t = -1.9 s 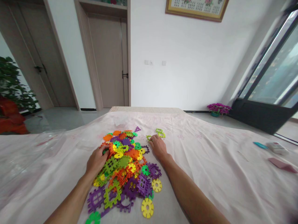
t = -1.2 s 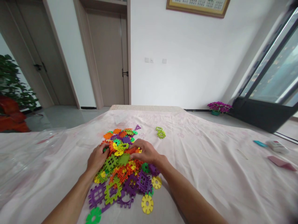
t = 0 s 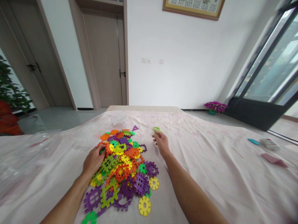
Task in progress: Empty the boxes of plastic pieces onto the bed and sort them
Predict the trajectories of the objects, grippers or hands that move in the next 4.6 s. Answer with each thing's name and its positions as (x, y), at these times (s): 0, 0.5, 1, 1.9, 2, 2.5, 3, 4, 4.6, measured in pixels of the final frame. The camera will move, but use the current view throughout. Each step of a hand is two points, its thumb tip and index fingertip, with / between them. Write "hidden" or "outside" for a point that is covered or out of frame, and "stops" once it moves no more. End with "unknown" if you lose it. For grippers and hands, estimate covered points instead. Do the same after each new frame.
lime green open-frame piece: (121, 148) (119, 148) (129, 144) (156, 132) (156, 132) (156, 132) (156, 132) (156, 132) hidden
lime green window-grid piece: (109, 164) (109, 164) (109, 164) (109, 164) (109, 164) (106, 167) (108, 166) (138, 137) (154, 130)
left hand: (105, 149)/(106, 147) (103, 147)/(104, 141) (102, 147)/(104, 145) (103, 149)/(105, 146) (102, 149)/(105, 146) (104, 149)/(106, 146) (105, 151)/(106, 146) (108, 150)/(109, 147) (107, 150)/(109, 147)
right hand: (154, 135)/(154, 132) (121, 159)/(116, 149) (129, 149)/(128, 147) (139, 144)/(134, 143) (128, 152)/(123, 151) (113, 168)/(107, 163) (115, 163)/(115, 163) (143, 135)/(141, 142) (152, 137)/(151, 133)

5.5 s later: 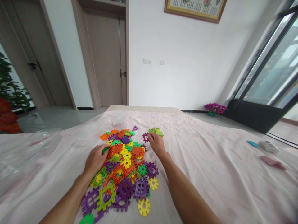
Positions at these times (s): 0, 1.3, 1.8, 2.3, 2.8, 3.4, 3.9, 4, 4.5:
purple open-frame piece: (146, 137) (182, 138) stops
purple open-frame piece: (152, 169) (152, 169) (151, 168) (154, 151) (179, 138) (172, 138) (170, 141) stops
purple open-frame piece: (142, 148) (142, 148) (142, 148) (142, 148) (142, 148) (142, 148) (143, 148) (143, 148) (154, 141)
right hand: (149, 135)/(146, 138) (155, 147)/(155, 148) (150, 176)/(143, 164) (155, 150)/(153, 150) (179, 141)/(182, 136) (173, 142)/(171, 137) (146, 154)/(142, 144) (144, 154)/(141, 144) (155, 146)/(154, 136)

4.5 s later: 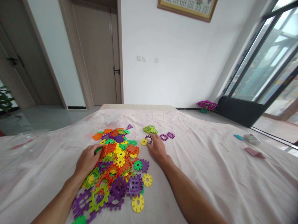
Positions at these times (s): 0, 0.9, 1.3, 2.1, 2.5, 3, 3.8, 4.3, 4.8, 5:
purple open-frame piece: (164, 138) (165, 136) (171, 134) (171, 134) (171, 134) (171, 134) hidden hidden hidden hidden
purple open-frame piece: (149, 139) (160, 138) (168, 135) (169, 135) (169, 135) (169, 135) hidden hidden hidden hidden
purple solid piece: (144, 166) (144, 166) (144, 166) (143, 165) (145, 165) (156, 143) (170, 135) stops
green snowflake disc: (138, 166) (138, 166) (138, 166) (138, 166) (140, 160) (138, 157) (138, 157) (138, 157) hidden hidden
purple window-grid piece: (135, 185) (135, 185) (135, 185) (135, 185) (135, 185) (135, 185) (135, 185) (132, 171) (130, 159) (132, 151)
right hand: (149, 144)/(149, 134) (162, 140)/(160, 136) (162, 141)/(161, 137) (145, 171)/(139, 162) (145, 168)/(144, 159) (158, 139)/(158, 140) (151, 141)/(151, 139) (116, 206)/(106, 183) (124, 168)/(123, 152) (133, 152)/(130, 147)

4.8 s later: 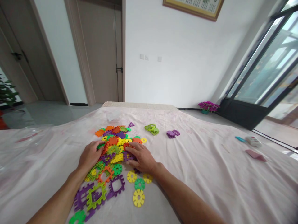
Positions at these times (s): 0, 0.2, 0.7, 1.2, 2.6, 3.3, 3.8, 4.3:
purple window-grid piece: (131, 156) (133, 148) (135, 150) (147, 162) (151, 164) stops
purple piece with petal cutouts: hidden hidden hidden hidden (148, 146) (157, 137) (155, 139) (153, 140)
right hand: (126, 164)/(125, 149) (134, 149)/(132, 144) (131, 158)/(130, 148) (137, 146)/(138, 151) (148, 143)/(147, 144) (157, 134)/(158, 138) (155, 137)/(157, 139) (154, 139)/(155, 141)

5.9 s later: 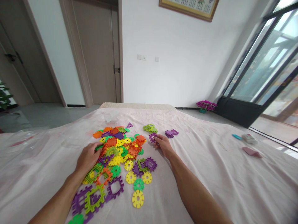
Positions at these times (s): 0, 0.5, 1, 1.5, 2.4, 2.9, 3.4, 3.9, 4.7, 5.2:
purple piece with petal cutouts: (153, 138) (150, 140) (167, 131) stops
red-orange solid piece: (140, 139) (140, 139) (140, 139) (140, 139) (141, 143) (144, 143) (147, 142) (153, 143) (156, 145) (159, 144)
right hand: (154, 138)/(154, 138) (154, 141)/(153, 139) (167, 133)/(170, 130) (148, 143)/(146, 138) (144, 143)/(142, 141) (146, 142)/(148, 143) (149, 138)/(147, 142) (156, 137)/(154, 137) (158, 139)/(155, 138) (142, 153)/(141, 148)

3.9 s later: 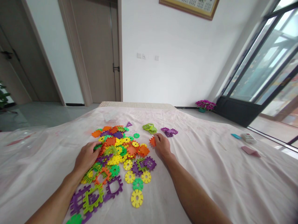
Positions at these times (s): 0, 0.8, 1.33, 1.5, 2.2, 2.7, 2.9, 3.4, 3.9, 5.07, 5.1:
orange solid piece: (143, 151) (143, 151) (143, 150) (143, 149) (145, 145) (147, 143) (149, 142) stops
right hand: (156, 136)/(153, 136) (157, 138)/(154, 137) (141, 152)/(141, 147) (141, 153)/(141, 147) (147, 141)/(148, 148) (147, 142)/(145, 140) (150, 139)/(148, 138) (150, 140)/(148, 139) (149, 143)/(148, 138) (151, 142)/(148, 137) (152, 142)/(148, 137)

